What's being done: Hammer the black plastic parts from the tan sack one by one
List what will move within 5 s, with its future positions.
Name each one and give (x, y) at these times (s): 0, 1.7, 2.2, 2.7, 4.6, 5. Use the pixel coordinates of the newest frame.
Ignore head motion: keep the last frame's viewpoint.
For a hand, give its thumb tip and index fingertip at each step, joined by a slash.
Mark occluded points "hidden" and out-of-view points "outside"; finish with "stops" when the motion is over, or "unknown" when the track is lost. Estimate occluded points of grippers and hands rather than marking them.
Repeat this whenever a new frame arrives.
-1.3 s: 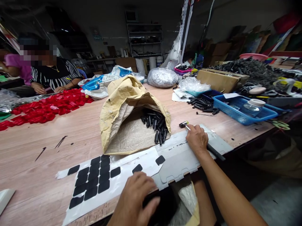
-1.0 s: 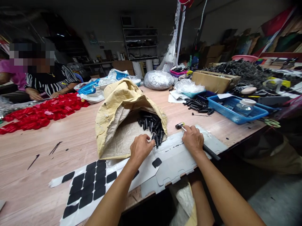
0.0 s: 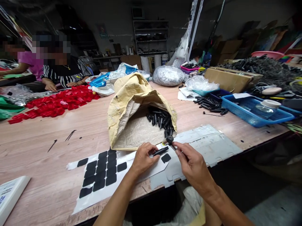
small mallet with yellow and black head: (185, 157) (212, 144) stops
left hand: (157, 155)/(159, 153) (158, 155)/(158, 154) (158, 156)/(157, 154) (158, 156)/(157, 154) (166, 135)/(163, 137) (163, 139)/(162, 138)

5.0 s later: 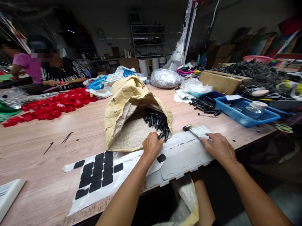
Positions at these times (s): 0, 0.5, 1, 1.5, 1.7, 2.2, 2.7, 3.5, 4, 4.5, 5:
small mallet with yellow and black head: (207, 143) (206, 147) (177, 164) (180, 161) (203, 147) (207, 147) stops
black plastic part: (160, 136) (154, 153) (152, 154) (152, 153) (153, 152) (155, 154) (155, 154) (155, 156) (162, 181) hidden hidden
left hand: (159, 139)/(158, 139) (155, 156)/(155, 153) (153, 157)/(155, 154) (154, 155)/(154, 153) (155, 154)/(155, 153) (154, 154)/(156, 154) (152, 155)/(155, 156) (154, 158)/(155, 156) (160, 187)/(162, 184) (169, 209)/(168, 203) (166, 139)/(162, 141)
right hand: (204, 138)/(206, 136) (199, 144)/(200, 143) (178, 165)/(169, 154) (181, 161)/(174, 150) (200, 146)/(196, 136) (160, 157)/(160, 152) (158, 155)/(160, 159) (175, 147)/(174, 143) (189, 138)/(189, 134) stops

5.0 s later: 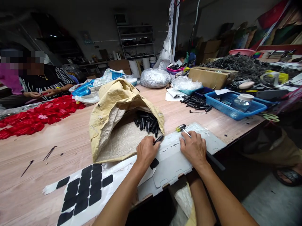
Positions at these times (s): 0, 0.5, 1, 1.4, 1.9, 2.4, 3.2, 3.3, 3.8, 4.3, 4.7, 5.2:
small mallet with yellow and black head: (201, 146) (203, 147) (175, 171) (164, 177) (197, 153) (194, 152) (198, 151) stops
black plastic part: (158, 140) (147, 159) (147, 161) (146, 161) (146, 158) (147, 161) (145, 160) (145, 160) (155, 179) hidden hidden hidden
left hand: (158, 142)/(155, 145) (148, 163)/(147, 160) (148, 163)/(147, 161) (148, 163)/(147, 162) (144, 157)/(147, 161) (145, 159)/(148, 162) (146, 161)/(146, 161) (146, 162)/(146, 161) (154, 183)/(155, 180) (155, 225)/(159, 215) (132, 120)/(133, 122) (139, 140)/(136, 141)
right hand: (182, 138)/(183, 134) (190, 136)/(188, 134) (165, 161)/(160, 150) (157, 165)/(151, 155) (185, 142)/(181, 135) (148, 161)/(147, 160) (180, 138)/(180, 133) (182, 138)/(183, 134) stops

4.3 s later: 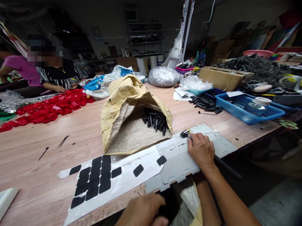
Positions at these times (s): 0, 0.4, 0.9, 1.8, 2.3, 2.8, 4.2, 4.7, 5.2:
small mallet with yellow and black head: (209, 154) (209, 154) (209, 154) (179, 168) (179, 168) (214, 152) stops
black plastic part: hidden hidden (148, 133) (152, 157) (151, 157) (152, 155) (153, 156) hidden hidden
left hand: (162, 218)/(166, 209) (141, 116)/(140, 118) (148, 136)/(144, 137) (152, 159)/(152, 156) (153, 158)/(152, 156) (149, 152)/(151, 159) (152, 157)/(154, 157) (158, 213)/(154, 210) (143, 117)/(143, 118)
right hand: (190, 139)/(191, 135) (190, 139)/(190, 135) (190, 139)/(191, 135) (168, 156)/(161, 147) (168, 155)/(162, 148) (196, 137)/(195, 132) (184, 138)/(182, 132) (195, 139)/(197, 134) (195, 139)/(197, 134)

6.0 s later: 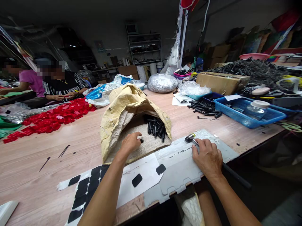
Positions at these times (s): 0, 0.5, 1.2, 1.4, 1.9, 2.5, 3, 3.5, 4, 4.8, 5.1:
small mallet with yellow and black head: (216, 159) (216, 159) (177, 177) (173, 179) (192, 160) (211, 158) stops
black plastic part: (141, 140) (148, 153) (150, 165) (149, 165) (149, 161) (152, 161) (149, 160) (165, 200) hidden hidden hidden
black plastic part: hidden hidden hidden hidden hidden hidden hidden hidden hidden (149, 137) (149, 164)
left hand: (138, 140)/(141, 136) (151, 155)/(149, 154) (150, 168)/(153, 165) (150, 168)/(153, 165) (150, 166)/(152, 161) (149, 163)/(152, 164) (146, 161)/(149, 162) (161, 204)/(168, 198) outside (150, 140)/(150, 139) (151, 165)/(152, 160)
right hand: (195, 145)/(197, 140) (199, 145)/(199, 143) (168, 170)/(161, 156) (166, 170)/(159, 158) (183, 152)/(179, 144) (154, 165)/(153, 159) (151, 163)/(154, 167) (193, 143)/(196, 140) (193, 144)/(195, 142) (194, 144)/(195, 141) (196, 144)/(195, 142)

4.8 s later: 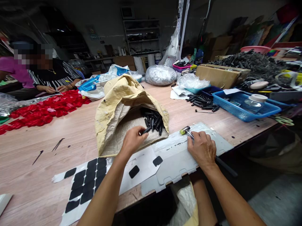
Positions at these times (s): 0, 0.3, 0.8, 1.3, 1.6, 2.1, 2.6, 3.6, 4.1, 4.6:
small mallet with yellow and black head: (207, 151) (207, 151) (172, 168) (166, 173) (200, 148) (207, 147) stops
black plastic part: (146, 131) (146, 156) (146, 156) (145, 158) (147, 155) (148, 156) (149, 156) outside hidden hidden
left hand: (147, 133)/(147, 132) (148, 158)/(149, 153) (149, 158)/(149, 156) (148, 159)/(147, 158) (146, 155)/(148, 157) (145, 154)/(148, 158) (145, 155)/(147, 161) outside/(160, 224) (151, 165)/(152, 170) (145, 128)/(147, 127)
right hand: (191, 137)/(192, 134) (193, 137)/(192, 135) (162, 158)/(156, 149) (157, 161)/(150, 155) (187, 136)/(185, 132) (155, 157)/(154, 148) (150, 157)/(154, 162) (173, 144)/(173, 144) (172, 145)/(173, 144) (174, 142)/(174, 144)

